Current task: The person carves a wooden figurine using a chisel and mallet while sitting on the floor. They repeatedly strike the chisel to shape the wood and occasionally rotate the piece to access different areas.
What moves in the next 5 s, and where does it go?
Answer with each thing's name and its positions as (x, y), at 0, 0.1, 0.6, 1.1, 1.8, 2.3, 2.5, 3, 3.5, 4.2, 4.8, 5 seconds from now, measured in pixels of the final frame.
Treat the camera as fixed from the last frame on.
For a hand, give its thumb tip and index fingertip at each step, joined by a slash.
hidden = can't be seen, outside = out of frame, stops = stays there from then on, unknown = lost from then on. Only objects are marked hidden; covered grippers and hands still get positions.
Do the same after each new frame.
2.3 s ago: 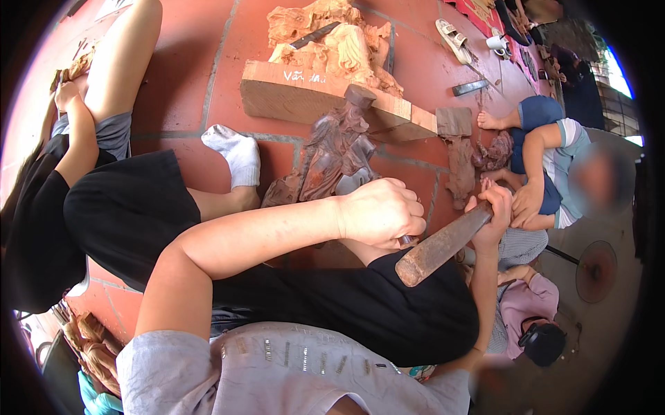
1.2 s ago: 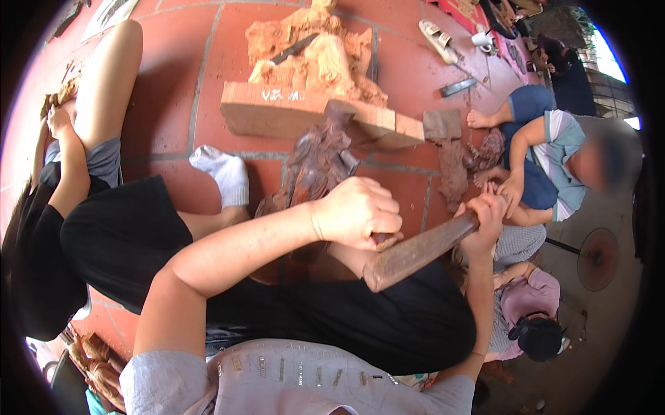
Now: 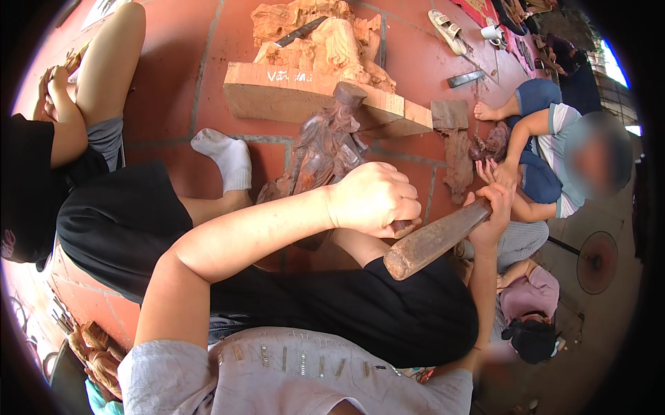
wooden mallet: (436, 240) (435, 241) (436, 259) (442, 228) (443, 240) (464, 278) (434, 231) (439, 243) (441, 248) (457, 274) (431, 241) (432, 241)
wooden-handled chisel: (398, 224) (396, 222) (391, 216) (379, 230) (392, 224) (386, 220) (383, 222) (392, 231) (394, 225) (387, 220) (385, 234) (384, 238)
left hand: (409, 224)/(398, 215) (412, 223)/(395, 212) (404, 218)/(388, 209) (377, 231)/(379, 216) (404, 225)/(387, 212) (400, 225)/(380, 209) (388, 230)/(385, 213) (403, 234)/(390, 220) (405, 227)/(389, 215) (398, 225)/(379, 209) (378, 236)/(382, 228) (377, 232)/(381, 222)

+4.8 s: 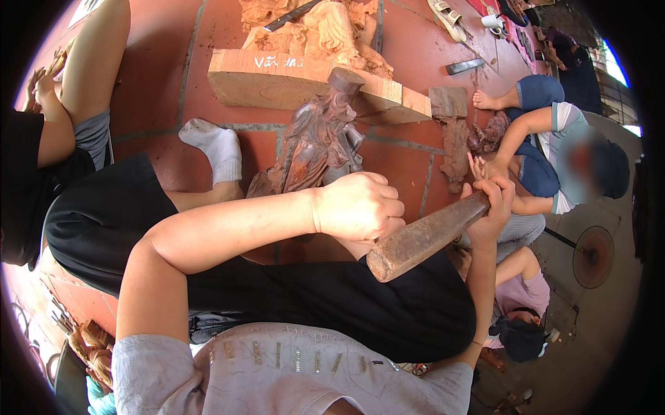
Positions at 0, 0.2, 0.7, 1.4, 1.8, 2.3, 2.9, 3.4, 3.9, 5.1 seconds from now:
wooden mallet: (428, 236) (429, 236) (427, 237) (427, 234) (431, 244) (430, 227) (434, 242) (437, 226) (437, 243) (439, 258)
wooden-handled chisel: (381, 230) (380, 233) (380, 232) (390, 227) (397, 224) (393, 213) (402, 219) (398, 211) (377, 221) (406, 220)
left hand: (374, 231)/(378, 224) (373, 226)/(377, 217) (372, 228)/(372, 217) (381, 222)/(383, 215) (398, 220)/(392, 210) (407, 205)/(387, 198) (399, 219)/(403, 208) (408, 211)/(393, 200) (389, 216)/(370, 211) (402, 217)/(405, 209)
right hand: (466, 186)/(478, 183) (464, 188)/(477, 184) (461, 189)/(474, 186) (458, 188)/(471, 182) (458, 189)/(471, 183) (468, 183)/(478, 182) (464, 186)/(477, 185) (471, 186)/(483, 184) (468, 190)/(481, 188) (466, 197)/(477, 196)

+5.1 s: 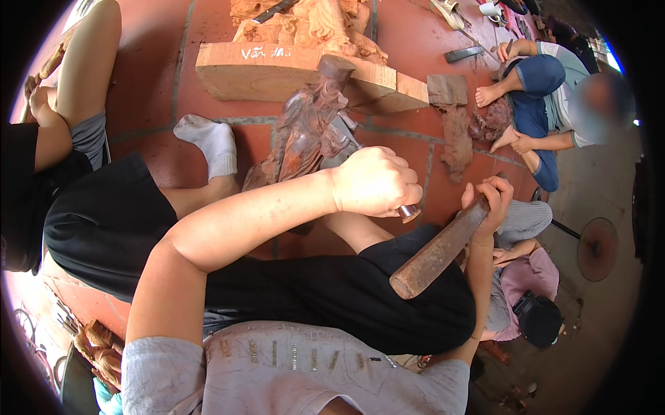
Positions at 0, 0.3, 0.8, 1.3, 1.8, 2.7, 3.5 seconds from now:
wooden mallet: (441, 249) (432, 222) (439, 230) (454, 248) (443, 243) (461, 239) (446, 229)
wooden-handled chisel: (403, 210) (408, 200) (392, 174) (388, 164) (381, 154) (385, 161) (388, 163)
left hand: (399, 207)/(402, 198) (406, 203)/(407, 193) (412, 203)/(412, 192) (414, 194)/(410, 184) (410, 181)/(407, 173) (414, 195)/(411, 185) (418, 192)/(411, 182)
right hand: (467, 185)/(478, 184) (468, 184)/(479, 182) (465, 179)/(478, 178) (447, 187)/(462, 188) (429, 192)/(443, 193) (423, 184)/(438, 185) (414, 181)/(427, 183)

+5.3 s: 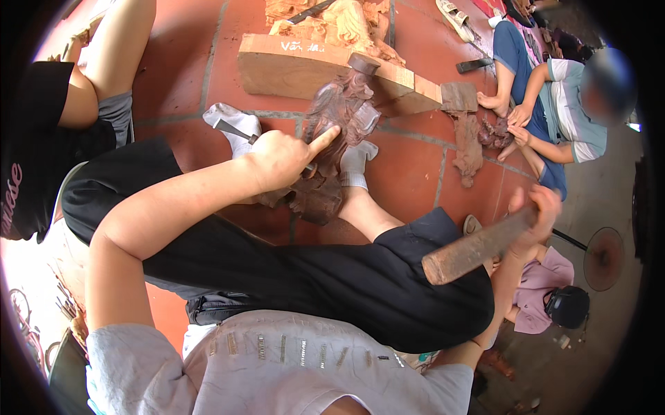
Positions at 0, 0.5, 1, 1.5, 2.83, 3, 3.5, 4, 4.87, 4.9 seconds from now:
wooden mallet: (478, 246) (562, 177) (593, 153) (579, 144) (472, 132) (444, 129) (429, 95) (466, 105) (445, 135) (447, 136)
wooden-handled chisel: (253, 139) (423, 228) (443, 179) (438, 164) (406, 124) (388, 105) (399, 82) (405, 81) hidden hidden
left hand: (313, 176)/(339, 130) (402, 231)/(412, 225) (458, 165)/(437, 177) (441, 134)/(427, 156) (396, 104)/(404, 116) (399, 98)/(402, 110) (410, 93)/(411, 108) (414, 98)/(411, 111) (404, 106)/(411, 122) (405, 108)/(410, 123)
right hand: (514, 189)/(528, 193) (539, 160)/(553, 162) (524, 142)/(536, 143) (513, 138)/(525, 140) (467, 146)/(479, 129) (468, 149)/(479, 130) (468, 134)/(484, 116) (474, 135)/(491, 121) (487, 162)/(491, 138) (488, 164)/(492, 140)

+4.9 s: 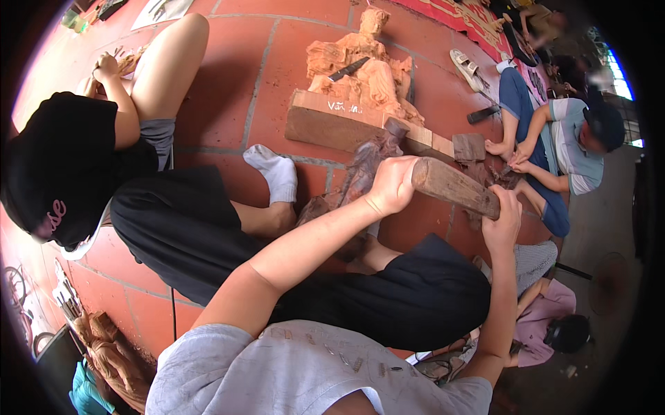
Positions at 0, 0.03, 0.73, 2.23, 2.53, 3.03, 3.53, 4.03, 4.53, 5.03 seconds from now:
wooden mallet: (455, 188) (456, 189) (498, 182) (489, 191) (469, 182) (503, 167) (501, 171) (521, 202) (520, 165) (488, 168)
wooden-handled chisel: hidden hidden (448, 232) (425, 187) (416, 174) (448, 223) (440, 201) (425, 193) (406, 168) (444, 215)
left hand: (424, 167)/(428, 179) (425, 167)/(428, 179) (452, 215)/(441, 221) (414, 161)/(421, 183) (408, 149)/(420, 172) (443, 198)/(433, 213) (435, 179)/(424, 194) (414, 165)/(419, 185) (390, 140)/(409, 170) (441, 192)/(432, 209)
right hand: (489, 209)/(493, 189) (490, 212)/(494, 191) (497, 208)/(510, 190) (495, 203)/(500, 184) (494, 205)/(497, 181) (500, 199)/(510, 176) (501, 197)/(510, 175) (496, 194)/(501, 177) (493, 195)/(498, 168) (498, 197)/(504, 172)

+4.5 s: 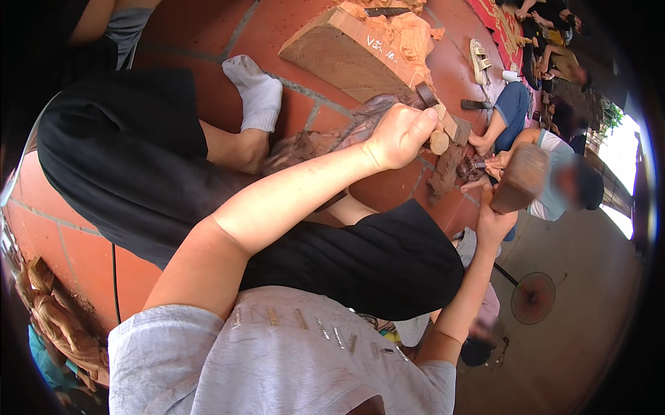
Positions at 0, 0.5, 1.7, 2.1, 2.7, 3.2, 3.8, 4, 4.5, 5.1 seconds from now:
wooden mallet: (521, 178) (489, 165) (520, 195) (486, 158) (475, 155) (489, 123) (437, 99) (498, 112) (456, 103) (470, 111)
wooden-handled chisel: (434, 141) (451, 200) (442, 157) (389, 73) (397, 100) (386, 98) (390, 106) (392, 93) (386, 76) (396, 100)
left hand: (433, 108)/(430, 142) (459, 179)/(438, 188) (441, 135)/(435, 148) (391, 38)/(395, 86) (403, 65)/(398, 110) (387, 61)/(388, 105) (388, 58)/(403, 98) (389, 56)/(402, 97) (377, 33)/(395, 80) (396, 62)/(401, 108)
right hand: (486, 191)/(501, 172) (489, 194)/(504, 177) (483, 192)/(499, 171) (490, 190)/(505, 169) (490, 191)/(504, 170) (482, 174)/(502, 152) (487, 157)/(499, 123) (484, 157)/(500, 124) (485, 166)/(497, 135) (488, 172)/(505, 143)

